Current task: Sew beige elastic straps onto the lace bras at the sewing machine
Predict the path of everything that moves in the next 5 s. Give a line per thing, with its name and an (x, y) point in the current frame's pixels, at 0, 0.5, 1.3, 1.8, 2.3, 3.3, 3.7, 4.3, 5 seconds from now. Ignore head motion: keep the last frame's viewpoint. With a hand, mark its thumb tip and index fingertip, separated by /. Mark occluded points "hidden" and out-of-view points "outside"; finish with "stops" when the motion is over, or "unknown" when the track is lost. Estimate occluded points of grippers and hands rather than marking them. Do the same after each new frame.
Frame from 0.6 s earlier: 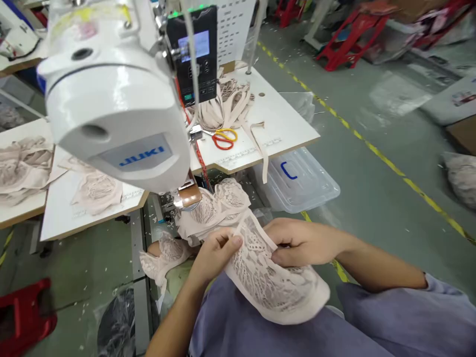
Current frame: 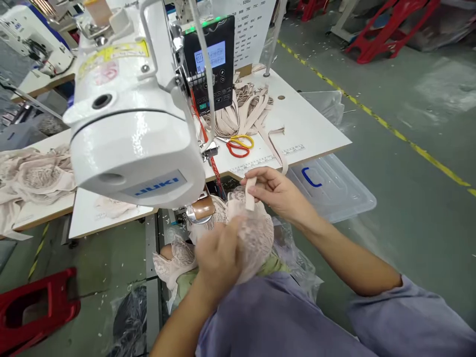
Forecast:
beige lace bra: (249, 238) (214, 229) (214, 243) (212, 244) (213, 244) (215, 235) (219, 233) (219, 230) (218, 217)
beige elastic strap: (250, 193) hidden hidden hidden hidden (200, 197) (198, 200) (202, 196) hidden
left hand: (230, 233)/(238, 217) (197, 223)/(196, 207) (198, 219)/(205, 209) (196, 213)/(201, 205) (196, 212)/(200, 205) (197, 215)/(202, 208) (203, 219)/(206, 209) (201, 218)/(203, 205) (215, 222)/(207, 202)

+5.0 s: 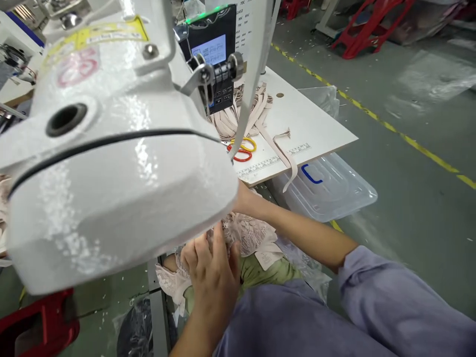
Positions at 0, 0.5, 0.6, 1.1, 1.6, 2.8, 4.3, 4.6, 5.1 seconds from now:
beige lace bra: (232, 236) (232, 235) (232, 233) (227, 251) (231, 248) (287, 294) (250, 321) (252, 330) (247, 341)
beige elastic strap: hidden hidden hidden (210, 213) (209, 217) (289, 234) (225, 292) (225, 297) (231, 299)
left hand: (230, 244)/(219, 221) (230, 242)/(221, 221) (228, 244)/(217, 224) (195, 235)/(197, 241) (205, 233)/(208, 248) (238, 295)/(234, 301) (224, 303)/(229, 305) (222, 313)/(231, 304) (225, 314)/(232, 316)
right hand: (209, 193)/(204, 192) (210, 192)/(206, 189) (210, 192)/(206, 190) (205, 191)/(204, 190) (213, 190)/(210, 188) (290, 202)/(299, 202) (231, 297)/(234, 296) (239, 315)/(242, 316) (243, 328)/(246, 334)

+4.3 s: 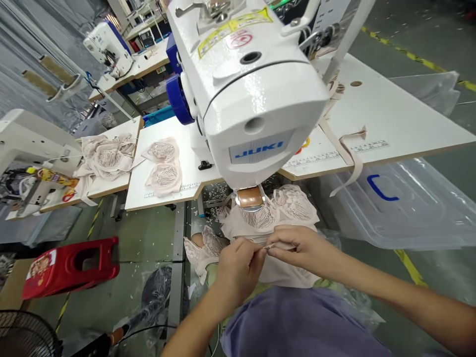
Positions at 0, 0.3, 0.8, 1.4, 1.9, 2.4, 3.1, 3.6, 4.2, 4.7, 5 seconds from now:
beige lace bra: (283, 268) (285, 272) (278, 279) (298, 261) (299, 256) (299, 255) (297, 243) (282, 222) (274, 221) (290, 207) (290, 205)
beige elastic strap: (262, 243) (263, 245) (267, 248) (275, 244) (275, 234) (283, 228) (282, 217) (263, 189) (262, 189) hidden hidden
left hand: (261, 249)/(263, 254) (259, 253)/(267, 251) (260, 257)/(266, 260) (271, 240)/(273, 240) (265, 234)/(270, 235) (271, 236)/(276, 235) (264, 218)/(262, 225) (240, 207)/(251, 197) (234, 204)/(251, 196) (248, 201)/(253, 190) (246, 200)/(253, 186)
right hand: (268, 247)/(269, 250) (274, 259)/(276, 264) (276, 268)/(277, 276) (284, 253)/(284, 262) (279, 235)/(273, 238) (288, 231)/(280, 236) (278, 213)/(274, 218) (264, 190)/(267, 196) (268, 201)/(265, 182) (270, 182)/(255, 174) (265, 178)/(251, 172)

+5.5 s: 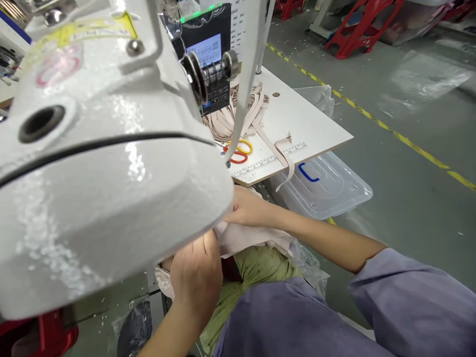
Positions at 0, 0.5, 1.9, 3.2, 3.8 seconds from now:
beige lace bra: (251, 238) (247, 243) (232, 303) (239, 301) (240, 305)
beige elastic strap: hidden hidden (211, 270) (201, 287) (210, 286)
left hand: (206, 241)/(208, 233) (200, 243)/(203, 229) (195, 275)/(201, 272) (195, 287)/(192, 274) (205, 281)/(204, 281)
right hand: (218, 211)/(201, 205) (219, 214)/(204, 204) (207, 284)/(211, 283) (215, 307)/(213, 286) (217, 302)/(207, 288)

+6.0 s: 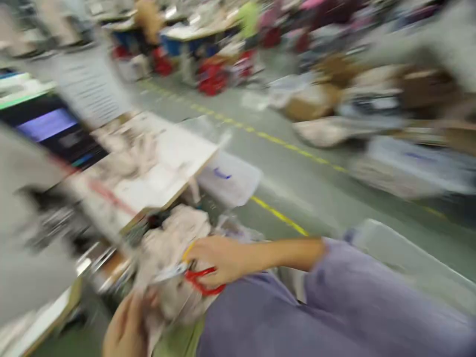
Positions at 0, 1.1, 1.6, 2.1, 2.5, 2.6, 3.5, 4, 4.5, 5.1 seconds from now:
beige lace bra: hidden (150, 335) (152, 321) (171, 298) (155, 320) (153, 320) (133, 272) (138, 269) (125, 289) (124, 289)
beige elastic strap: hidden (123, 324) (121, 312) (124, 322) (134, 282) (132, 282) hidden hidden hidden hidden
red and yellow scissors: (190, 270) (166, 300) (179, 278) (138, 201) (146, 200) stops
right hand: (193, 285)/(180, 271) (171, 312)/(158, 299) (178, 284)/(170, 275) (141, 208)/(139, 204) (142, 317)/(140, 300) (130, 287)/(135, 293) (90, 254)/(88, 256) (87, 256)/(89, 253) (94, 265)/(99, 268) (100, 259)/(106, 257)

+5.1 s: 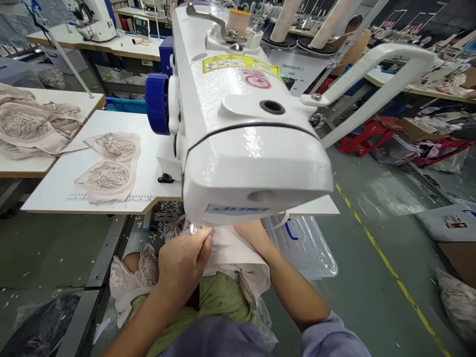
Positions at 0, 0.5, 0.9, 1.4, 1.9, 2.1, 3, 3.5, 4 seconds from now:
beige lace bra: (234, 256) (232, 260) (229, 319) (233, 336) (229, 316) (250, 337) (233, 328) (234, 338) (230, 318)
beige elastic strap: hidden hidden (249, 310) (252, 308) (195, 259) (209, 272) hidden hidden hidden
beige elastic strap: (287, 211) (287, 211) (287, 211) (287, 211) (287, 211) (287, 211) (265, 262) (233, 279) (240, 259)
left hand: (206, 237)/(209, 230) (205, 244)/(206, 234) (213, 302)/(215, 288) (218, 344)/(213, 352) (191, 286)/(175, 264) (256, 335)/(245, 317) (233, 300)/(217, 314) (234, 303)/(218, 320) (220, 290)/(201, 310)
right hand: (225, 210)/(229, 213) (231, 217)/(226, 220) (229, 322)/(226, 323) (239, 318)/(232, 304) (272, 337)/(275, 332) (264, 333)/(257, 323) (266, 260)/(261, 267) (255, 249)/(249, 256) (251, 278)/(241, 277)

